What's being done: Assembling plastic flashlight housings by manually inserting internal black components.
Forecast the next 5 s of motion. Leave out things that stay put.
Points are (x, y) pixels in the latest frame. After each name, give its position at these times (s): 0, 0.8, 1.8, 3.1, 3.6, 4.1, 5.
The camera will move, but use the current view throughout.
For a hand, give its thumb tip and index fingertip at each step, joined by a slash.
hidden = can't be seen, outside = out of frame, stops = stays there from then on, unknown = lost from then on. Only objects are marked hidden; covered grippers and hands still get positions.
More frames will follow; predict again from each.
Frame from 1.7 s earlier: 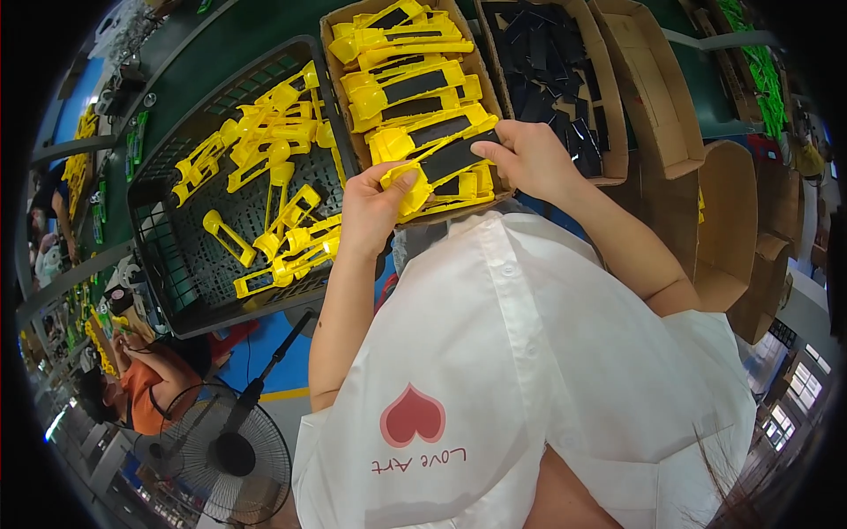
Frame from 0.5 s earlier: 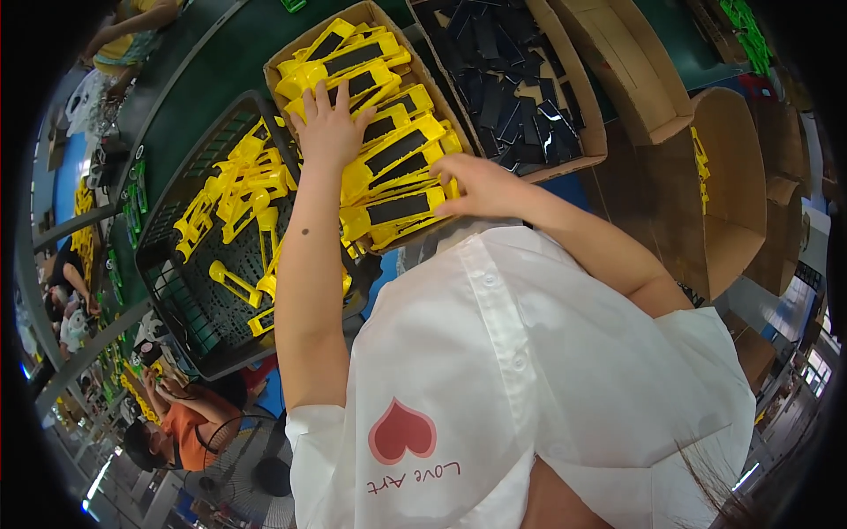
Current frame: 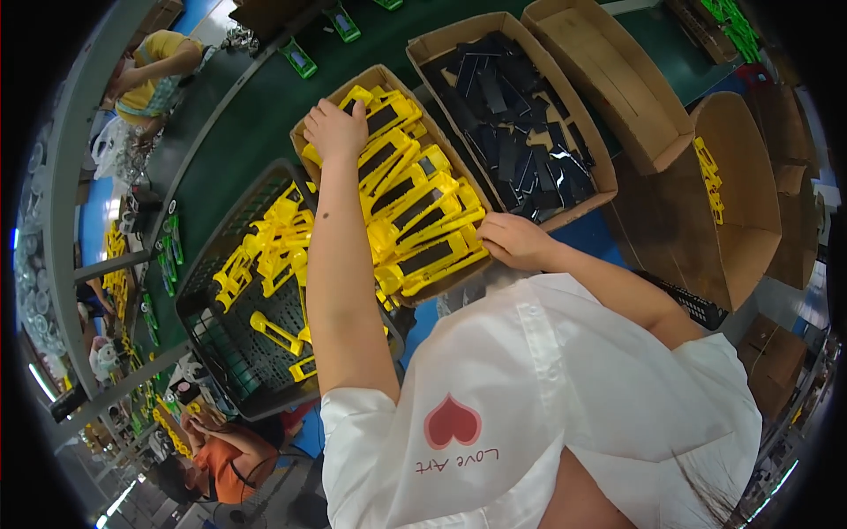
yellow flashlight housing: hidden hidden hidden (291, 313) (250, 297) (464, 264) (348, 249)
black rectangular panel: hidden hidden hidden hidden (526, 111) (461, 196) (450, 206)
left hand: (364, 105)/(329, 101) (321, 179)/(297, 174) (281, 256)/(277, 255) (273, 300)/(254, 303) (240, 330)/(253, 328) (386, 290)/(403, 269) (361, 288)/(364, 275)
right hand: (487, 245)/(483, 238) (527, 80)/(537, 59) (535, 145)/(532, 125) (525, 134)/(525, 115) (526, 128)/(528, 126) (483, 208)/(479, 207) (470, 210)/(474, 195)

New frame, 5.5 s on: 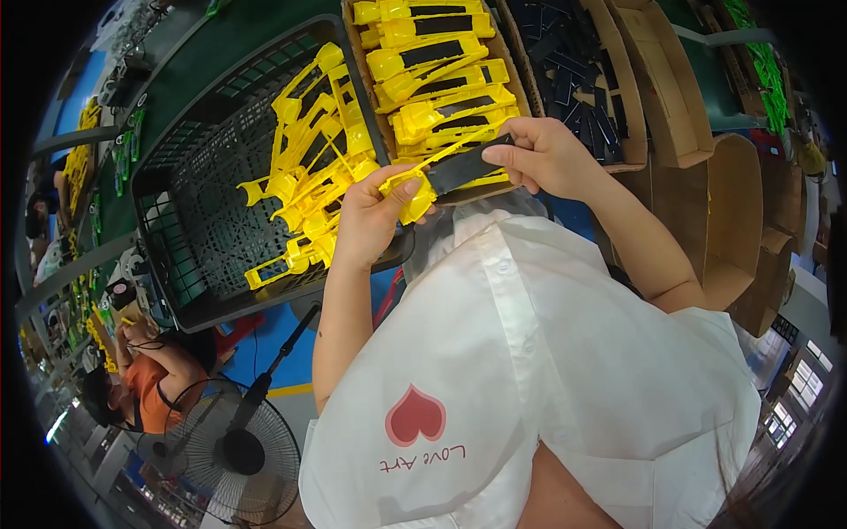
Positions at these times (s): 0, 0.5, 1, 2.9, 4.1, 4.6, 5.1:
yellow flashlight housing: (443, 172) (460, 168) (498, 154) (407, 11) stops
black rectangular panel: (468, 165) (492, 158) (525, 140) hidden (405, 7) stops
yellow flashlight housing: hidden hidden hidden hidden (296, 213) (386, 136) (445, 126)
black rectangular panel: hidden hidden hidden hidden (586, 93) (574, 103) (540, 129)
left hand: (418, 182)/(423, 169) (437, 173)/(439, 165) (486, 156)/(483, 149) (422, 18)/outside (278, 212)/(273, 209) (377, 163)/(413, 169) (427, 144)/(468, 152)
right hand: (488, 156)/(507, 162) (506, 149)/(521, 157) (535, 132)/(546, 130) (560, 157)/(560, 149) (577, 89)/(566, 85) (582, 92)/(576, 99) (560, 114)/(551, 120)

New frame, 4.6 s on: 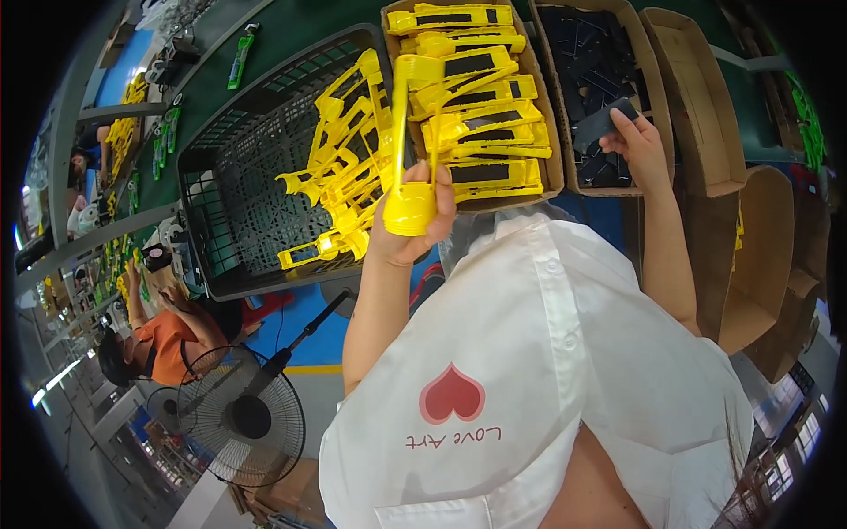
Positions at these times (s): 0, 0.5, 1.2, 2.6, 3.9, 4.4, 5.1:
yellow flashlight housing: (416, 143) (477, 137) (486, 125) (514, 148) (519, 173) (495, 160) (484, 157)
black rectangular panel: (603, 123) (566, 147) (546, 142) (521, 142) (526, 176) (500, 159) (491, 154)
black rectangular panel: hidden hidden hidden hidden hidden (627, 124) (647, 129)
left hand: (405, 166)/(437, 175) (454, 153)/(491, 164) (448, 155)/(454, 140) (470, 165)/(471, 155) (518, 176)/(491, 182) (499, 184)/(487, 138) (313, 187)/(302, 168)
right hand: (612, 113)/(606, 119) (583, 134)/(575, 139) (565, 140)/(566, 144) (528, 144)/(543, 123) (509, 202)/(530, 161) (595, 161)/(609, 155) (621, 140)/(629, 136)

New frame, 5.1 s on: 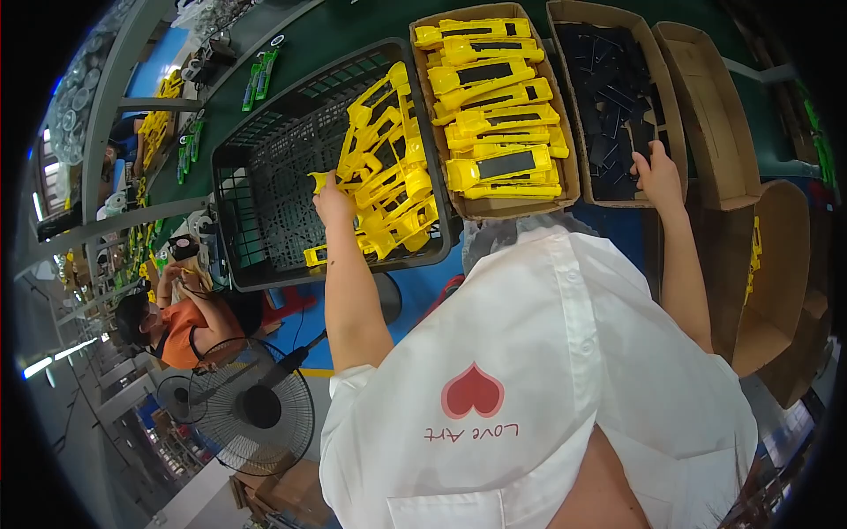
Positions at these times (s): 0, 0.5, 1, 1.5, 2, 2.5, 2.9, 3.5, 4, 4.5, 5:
yellow flashlight housing: (333, 183) (391, 151) (481, 158) (528, 180) (518, 182) (492, 179) (535, 174) (665, 388) hidden hidden hidden
black rectangular panel: (660, 143) (627, 147) (581, 151) (571, 124) (566, 182) (546, 182) (600, 205) (647, 229) (669, 242) (624, 213) (592, 168)
yellow flashlight housing: hidden hidden hidden hidden hidden hidden hidden hidden hidden (395, 109) (382, 151)
left hand: (342, 191)/(332, 172) (390, 169)/(408, 169) (469, 179)/(491, 186) (487, 159)/(520, 179) (457, 156)/(469, 127) (437, 162)/(450, 131) (525, 118)/(522, 115) (606, 153)/(607, 155) (427, 167)/(429, 164) (401, 127)/(410, 111) (386, 160)/(380, 138)
right hand: (635, 154)/(644, 150) (618, 142)/(613, 141) (592, 169)/(596, 168) (580, 141)/(588, 142) (566, 208)/(577, 204) (549, 210)/(563, 202) (563, 208)/(572, 205) (651, 388)/(650, 390) (668, 259)/(666, 264) (621, 220)/(625, 223) (596, 182)/(604, 184)

